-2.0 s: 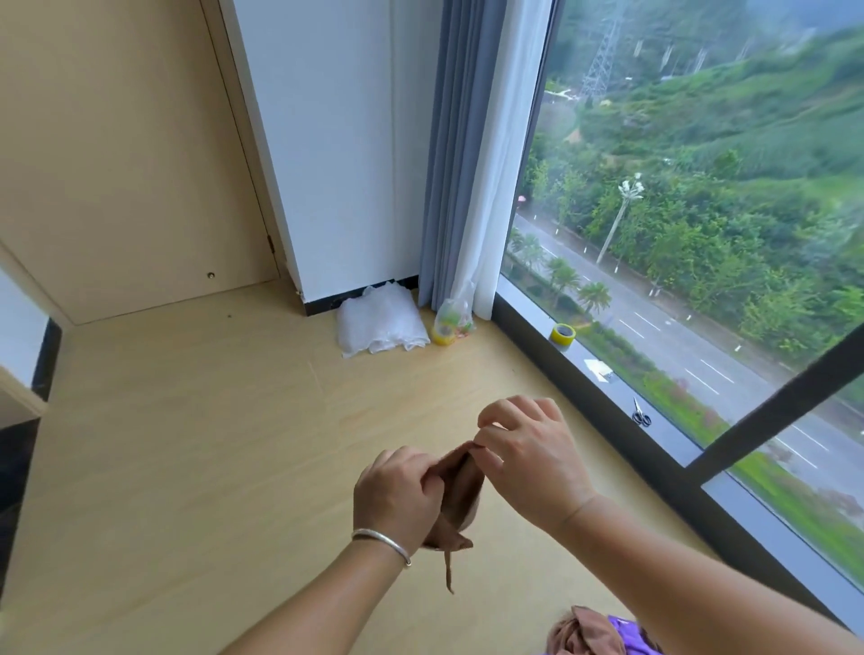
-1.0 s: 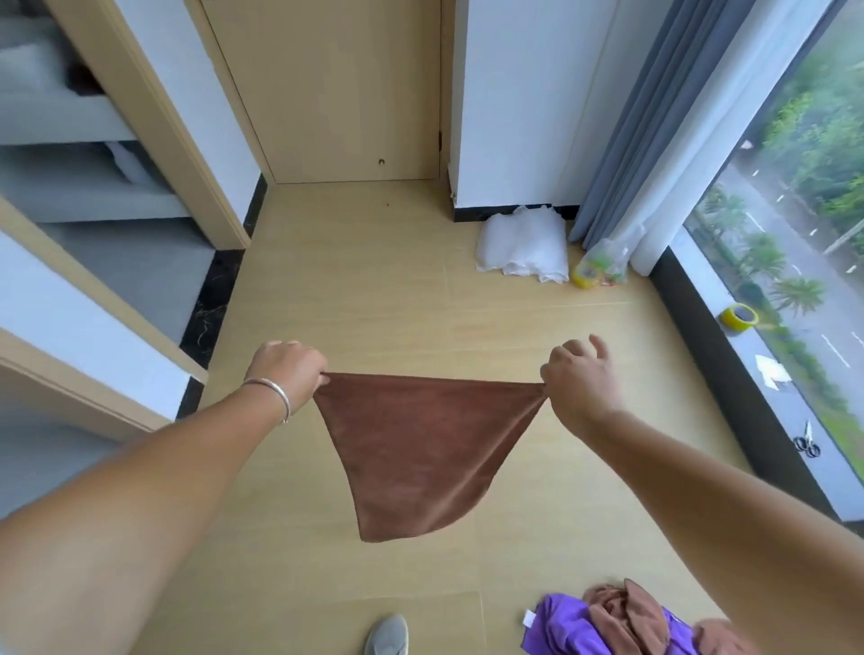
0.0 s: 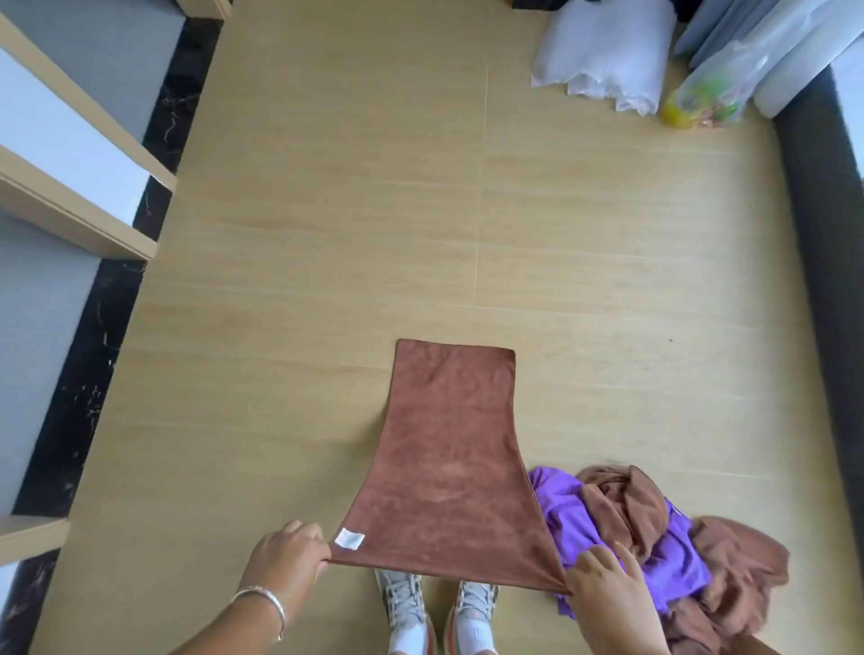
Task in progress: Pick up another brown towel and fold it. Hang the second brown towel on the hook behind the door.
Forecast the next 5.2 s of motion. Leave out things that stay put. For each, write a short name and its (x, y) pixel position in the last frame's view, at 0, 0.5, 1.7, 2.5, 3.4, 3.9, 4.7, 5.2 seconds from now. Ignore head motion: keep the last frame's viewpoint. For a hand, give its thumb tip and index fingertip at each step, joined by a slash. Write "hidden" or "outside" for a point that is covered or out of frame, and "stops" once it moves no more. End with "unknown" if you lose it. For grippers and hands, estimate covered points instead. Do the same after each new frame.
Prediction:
brown towel: (450, 466) (445, 457) (448, 410) (448, 362) (433, 403) hidden hidden hidden
left hand: (331, 551)/(329, 541) (380, 415)/(378, 418) (429, 437)/(431, 404) (395, 415)/(402, 398) (341, 362)/(345, 336) unknown
right hand: (590, 592)/(589, 604) (528, 444)/(529, 446) (468, 446)/(467, 415) (478, 424)/(472, 406) (516, 371)/(508, 346) unknown

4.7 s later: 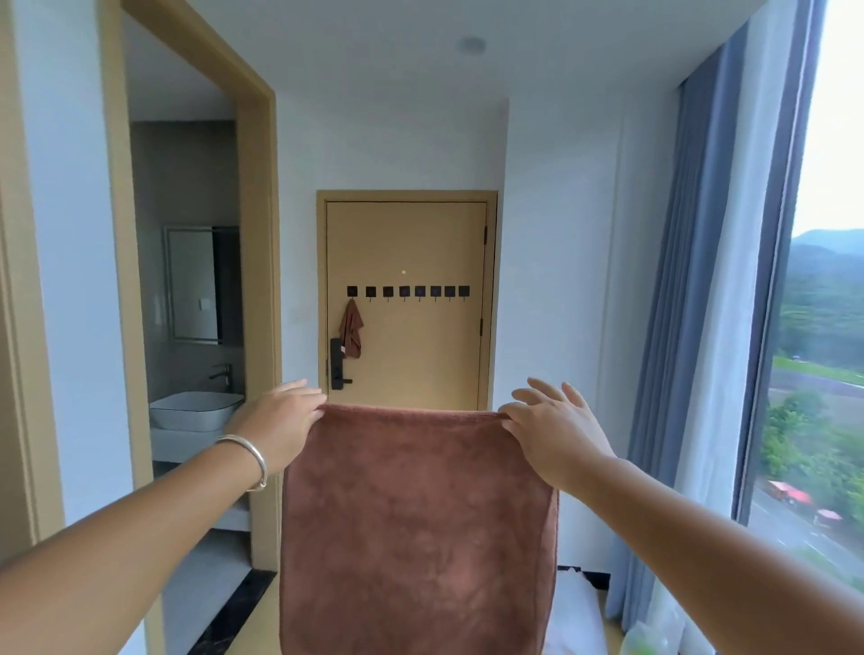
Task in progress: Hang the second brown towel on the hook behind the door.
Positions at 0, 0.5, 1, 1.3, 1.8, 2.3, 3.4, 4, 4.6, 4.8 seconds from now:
brown towel: (419, 529) (373, 448) (352, 394) (358, 380) (377, 353) (373, 345) (371, 328) (366, 322) (367, 317) (367, 315)
left hand: (315, 403)/(318, 411) (296, 362)/(299, 365) (296, 333)/(297, 341) (308, 327)/(307, 336) (336, 314)/(336, 321) (340, 314)/(340, 319) (345, 303)/(344, 307) (349, 301)/(353, 300) (347, 299)/(356, 299) (358, 302)/(358, 299)
right hand: (506, 413)/(498, 413) (444, 368)/(440, 370) (404, 338)/(403, 338) (402, 332)/(401, 331) (411, 318)/(409, 317) (402, 316)/(400, 315) (390, 303)/(390, 304) (387, 299)/(386, 302) (387, 297)/(381, 297) (384, 296)/(378, 295)

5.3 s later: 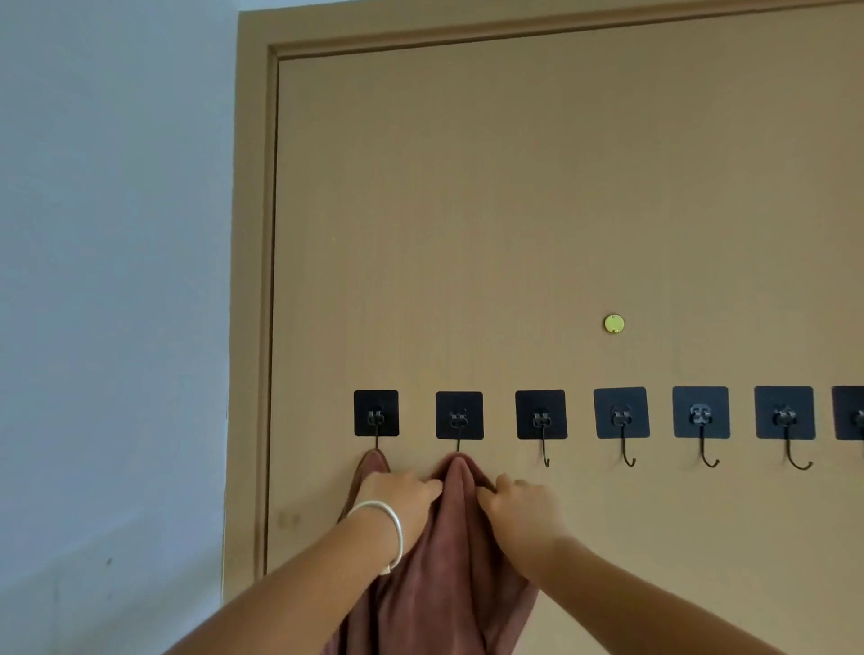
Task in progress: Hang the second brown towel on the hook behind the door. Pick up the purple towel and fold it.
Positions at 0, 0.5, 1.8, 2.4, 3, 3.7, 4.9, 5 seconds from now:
left hand: (430, 500)/(440, 485) (411, 560)/(416, 549) outside unknown
right hand: (494, 507)/(486, 493) (494, 561)/(467, 520) outside unknown

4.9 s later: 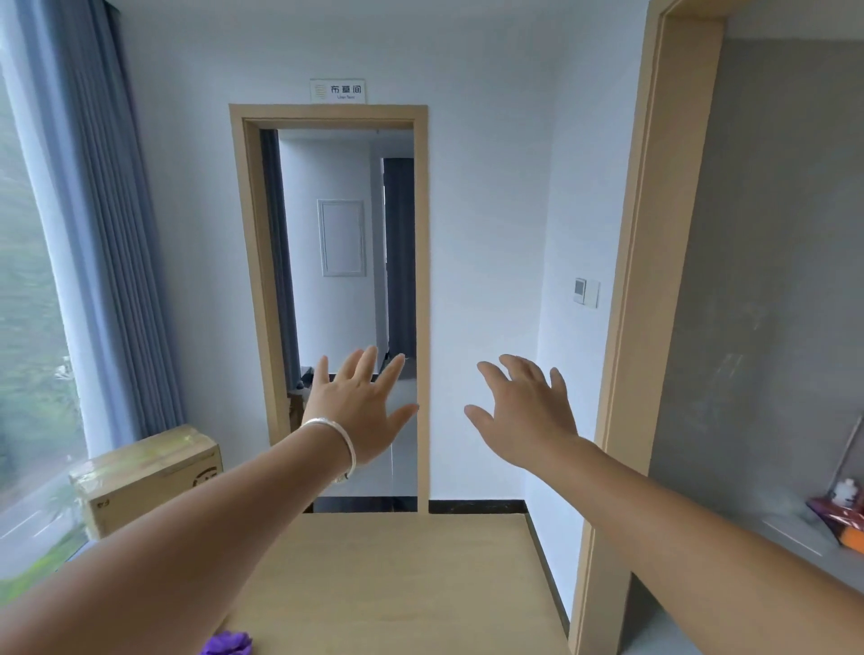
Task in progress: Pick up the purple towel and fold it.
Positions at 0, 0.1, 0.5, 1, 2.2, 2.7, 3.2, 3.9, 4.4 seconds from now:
purple towel: outside outside outside outside outside outside outside outside (219, 651)
left hand: (418, 401)/(402, 349) (424, 383)/(410, 336) (421, 355)/(412, 322) (399, 316)/(394, 294) (268, 347)/(252, 335) (181, 414)/(155, 413) (172, 527)/(142, 540) (213, 653)/outside (217, 642)/(220, 645)
right hand: (471, 399)/(483, 359) (470, 386)/(481, 350) (452, 361)/(461, 336) (421, 326)/(428, 308) (288, 341)/(282, 330) (208, 405)/(194, 399) (189, 502)/(169, 506) (206, 640)/(193, 642) (219, 619)/(219, 619)

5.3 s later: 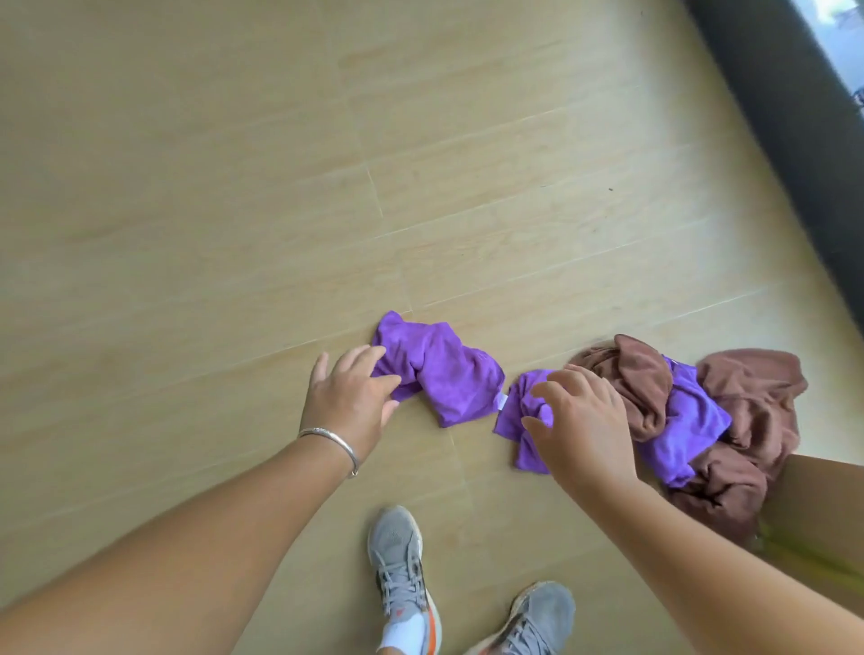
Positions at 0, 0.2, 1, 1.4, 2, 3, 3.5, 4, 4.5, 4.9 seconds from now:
purple towel: (439, 367) (439, 367) (430, 357) (420, 353) (329, 276) (205, 192) (131, 234) (69, 257) (124, 251) (94, 116)
left hand: (394, 403)/(396, 383) (411, 426)/(407, 414) (488, 401)/(481, 387) (464, 364)/(468, 361) (248, 226)/(261, 243) outside outside outside outside outside
right hand: (535, 423)/(539, 401) (528, 436)/(533, 418) (504, 386)/(503, 388) (476, 367)/(477, 367) (331, 124)/(317, 117) outside (154, 144)/(176, 151) (279, 257)/(282, 275) (356, 142)/(338, 153) outside

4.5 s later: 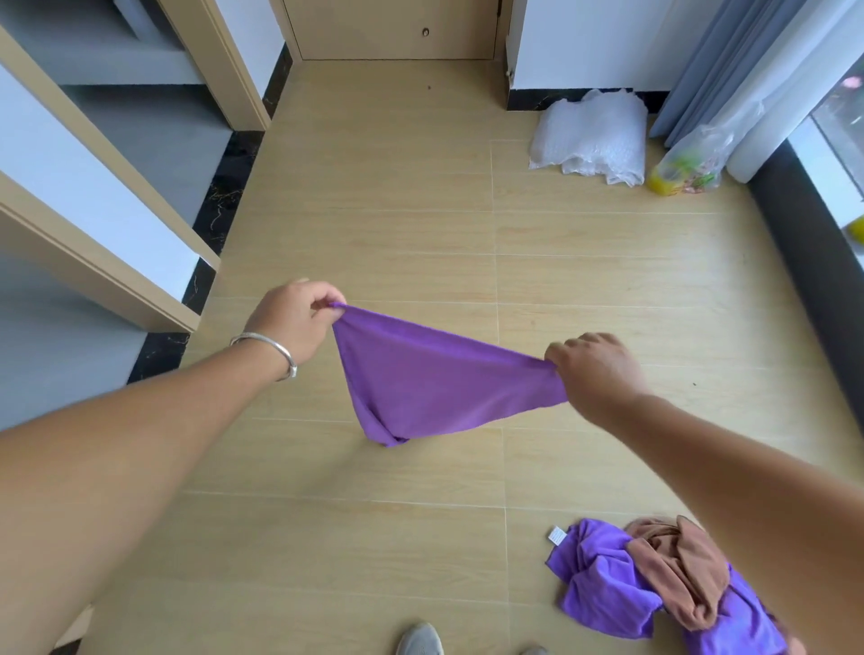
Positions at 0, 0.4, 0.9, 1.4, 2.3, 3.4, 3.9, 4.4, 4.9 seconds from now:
purple towel: (432, 378) (445, 314) (451, 370) (468, 527) (463, 541) (452, 469) (454, 468) (452, 467) (457, 474)
left hand: (337, 309)/(345, 311) (333, 232)/(339, 229) (311, 368)/(322, 369) (343, 632)/(349, 628) (391, 481)/(387, 489) (432, 454)/(426, 426) (431, 548)/(435, 502) (404, 536)/(407, 515) (379, 492)/(379, 482)
right hand: (567, 363)/(551, 361) (602, 255)/(588, 260) (596, 383)/(588, 384) outside/(549, 650) (504, 474)/(514, 475) (469, 458)/(470, 432) (478, 548)/(470, 511) (509, 525)/(504, 522) (545, 478)/(534, 477)

